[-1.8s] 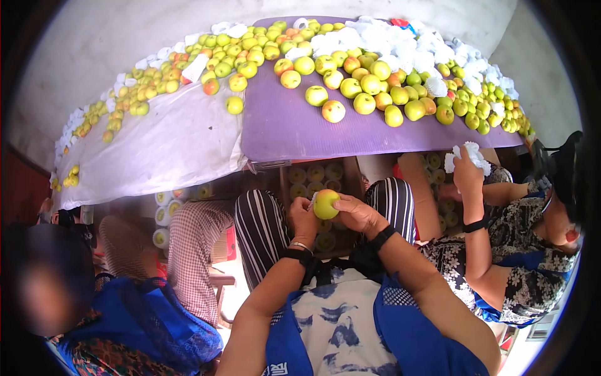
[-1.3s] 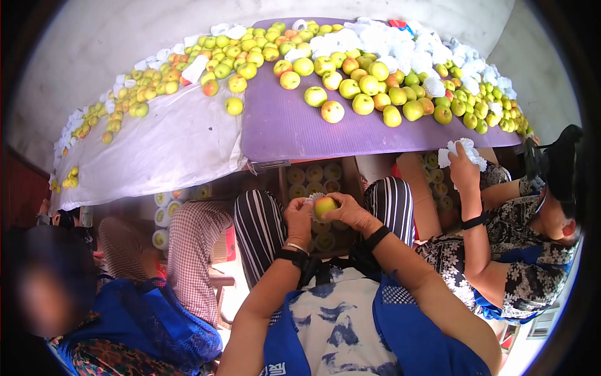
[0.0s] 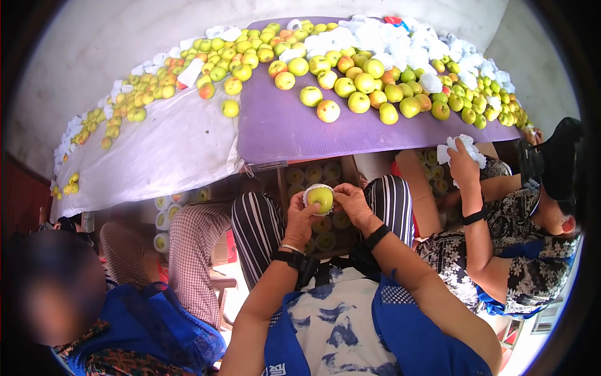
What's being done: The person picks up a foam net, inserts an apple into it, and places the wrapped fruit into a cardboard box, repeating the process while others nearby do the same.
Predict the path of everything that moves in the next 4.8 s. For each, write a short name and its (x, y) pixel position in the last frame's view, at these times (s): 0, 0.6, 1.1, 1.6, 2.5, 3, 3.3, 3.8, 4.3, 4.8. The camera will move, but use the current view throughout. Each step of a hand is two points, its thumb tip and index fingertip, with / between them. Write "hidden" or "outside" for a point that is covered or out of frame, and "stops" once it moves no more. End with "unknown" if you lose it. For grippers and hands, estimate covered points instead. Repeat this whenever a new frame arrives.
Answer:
green apple with red blush: (320, 199) (316, 198) (311, 200) (315, 202) (319, 204) (318, 207) (314, 200) (308, 196) (318, 200) (326, 205)
white foam net: (317, 196) (315, 195) (320, 195) (321, 199) (324, 199) (316, 203) (313, 193) (307, 197) (315, 202) (323, 207)
left hand: (317, 203)/(311, 193) (315, 203)/(306, 192) (316, 203)/(307, 194) (312, 202)/(307, 195) (316, 202)/(312, 192) (318, 203)/(312, 195) (306, 201)/(306, 191) (294, 198)/(306, 186) (305, 201)/(309, 187) (314, 203)/(320, 191)
right hand: (333, 194)/(332, 192) (333, 195)/(331, 193) (325, 206)/(319, 198) (337, 186)/(339, 186) (330, 193)/(331, 187) (326, 200)/(321, 191) (320, 208)/(312, 199) (319, 216)/(320, 209) (332, 198)/(331, 186) (338, 185)/(333, 188)

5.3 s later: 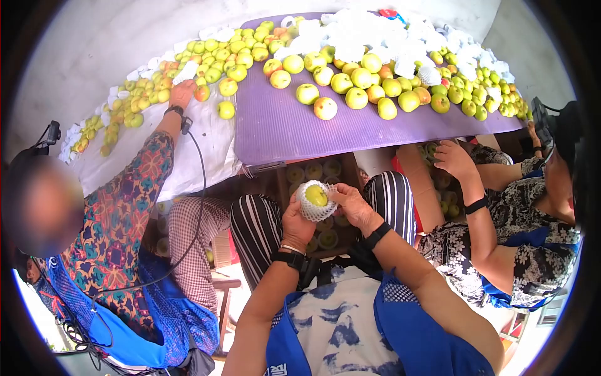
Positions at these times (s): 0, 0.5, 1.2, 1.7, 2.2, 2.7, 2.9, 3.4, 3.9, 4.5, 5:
green apple with red blush: (316, 198) (306, 202) (318, 204) (324, 210) (319, 210) (314, 205) (313, 200) (314, 205) (337, 219) hidden hidden
white foam net: (315, 205) (308, 209) (318, 209) (323, 213) (318, 211) (313, 206) (312, 200) (311, 203) (335, 218) hidden hidden
left hand: (300, 201)/(307, 186) (291, 200)/(304, 189) (301, 199)/(314, 192) (323, 210)/(319, 199) (318, 206)/(308, 194) (318, 204)/(306, 194) (315, 199)/(302, 194) (322, 208)/(307, 200) (303, 192)/(299, 192) (297, 191)/(295, 188) (304, 190)/(303, 187)
right hand: (330, 192)/(328, 191) (326, 205)/(325, 202) (327, 205)/(322, 190) (328, 196)/(319, 192) (326, 211)/(318, 192) (323, 207)/(321, 188) (318, 210)/(321, 186) (316, 224)/(310, 191) (330, 222)/(334, 212) (338, 238)/(340, 238) (337, 240)/(340, 229)

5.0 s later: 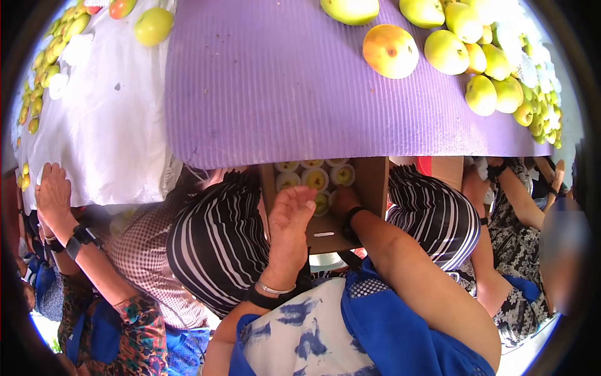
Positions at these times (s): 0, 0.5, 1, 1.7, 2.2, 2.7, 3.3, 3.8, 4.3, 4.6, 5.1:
white foam net: hidden hidden hidden hidden hidden outside (388, 74) (324, 232) (320, 220) (345, 226) (330, 229)
left hand: (311, 204)/(307, 189) (313, 203)/(313, 190) (315, 209)/(317, 196) (324, 208)/(324, 199) (312, 208)/(313, 199) (315, 209)/(318, 200) (307, 221)/(313, 208) (318, 235)/(310, 212) (316, 213)/(309, 201) (345, 255)/(338, 236) (310, 219)/(291, 226)
right hand: (332, 209)/(338, 192) (333, 199)/(334, 185) (337, 196)/(336, 190) (324, 207)/(326, 204) (450, 155)/(444, 135) outside (441, 136)/(437, 93) (359, 238)/(357, 227) (335, 239)/(337, 229) (360, 212)/(368, 210) (361, 224)/(372, 231)

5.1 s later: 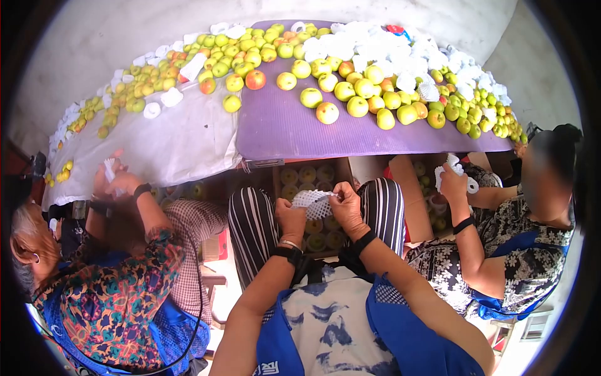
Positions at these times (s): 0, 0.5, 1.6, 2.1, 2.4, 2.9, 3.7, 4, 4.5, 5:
white foam net: (313, 203) (310, 199) (309, 207) (309, 215) (316, 204) (315, 206) (313, 209) (313, 209) (308, 200) (306, 203)
yellow-orange apple: (327, 113) (327, 113) (327, 113) (327, 113) (327, 113) (327, 113) (327, 113) (327, 113) (327, 113) (320, 126)
left hand: (301, 204)/(290, 207) (304, 205)/(302, 196) (311, 203)/(312, 195) (305, 198)/(311, 202) (310, 200)/(311, 220) (308, 200)/(307, 219) (306, 201)/(309, 197) (305, 205)/(307, 204) (298, 198)/(297, 198) (297, 201)/(296, 201)
right hand: (329, 196)/(335, 194) (327, 203)/(325, 198) (312, 229)/(309, 223) (304, 231)/(305, 225) (301, 227)/(303, 221) (296, 224)/(299, 221) (311, 219)/(314, 219) (312, 221)/(318, 220) (323, 130)/(335, 115) (317, 132)/(323, 117)

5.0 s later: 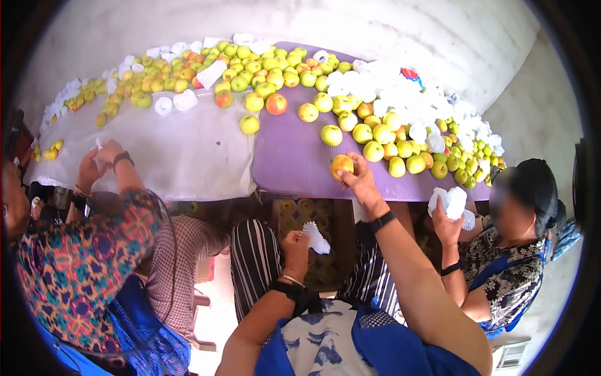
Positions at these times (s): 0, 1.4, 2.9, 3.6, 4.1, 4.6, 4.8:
white foam net: (316, 238) (317, 237) (324, 239) (326, 232) (327, 232) (328, 231) (333, 229)
yellow-orange apple: (342, 166) (343, 235) (332, 237) (332, 236) (325, 234) stops
left hand: (308, 235)/(306, 235) (314, 239)/(309, 239) (319, 234)/(318, 234) (325, 244)/(319, 240) (325, 236)/(323, 229) (326, 237)/(319, 227) (325, 235)/(320, 224)
right hand: (341, 173)/(346, 158) (360, 239)/(343, 225) (336, 246)/(332, 232) (332, 247)/(339, 224) (339, 238)/(342, 224) (339, 238)/(341, 230) (338, 243)/(339, 233)

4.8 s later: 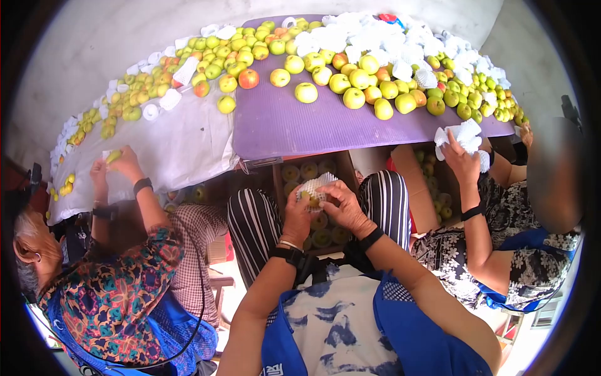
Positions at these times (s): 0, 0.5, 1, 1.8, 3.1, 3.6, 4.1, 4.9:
white foam net: (317, 189) (316, 196) (320, 197) (326, 192) (307, 196) (314, 206) (319, 206) (309, 199)
left hand: (309, 196)/(306, 186) (312, 199)/(307, 189) (312, 196)/(312, 191) (319, 197)/(314, 189) (293, 196)/(303, 183) (309, 198)/(311, 188) (300, 193)/(315, 188) (286, 195)/(304, 186)
right hand: (324, 203)/(322, 192) (332, 189)/(336, 188) (336, 186)/(335, 185) (330, 186)/(328, 182) (323, 201)/(327, 198) (323, 197)/(322, 192) (332, 187)/(330, 190) (329, 186)/(322, 192)

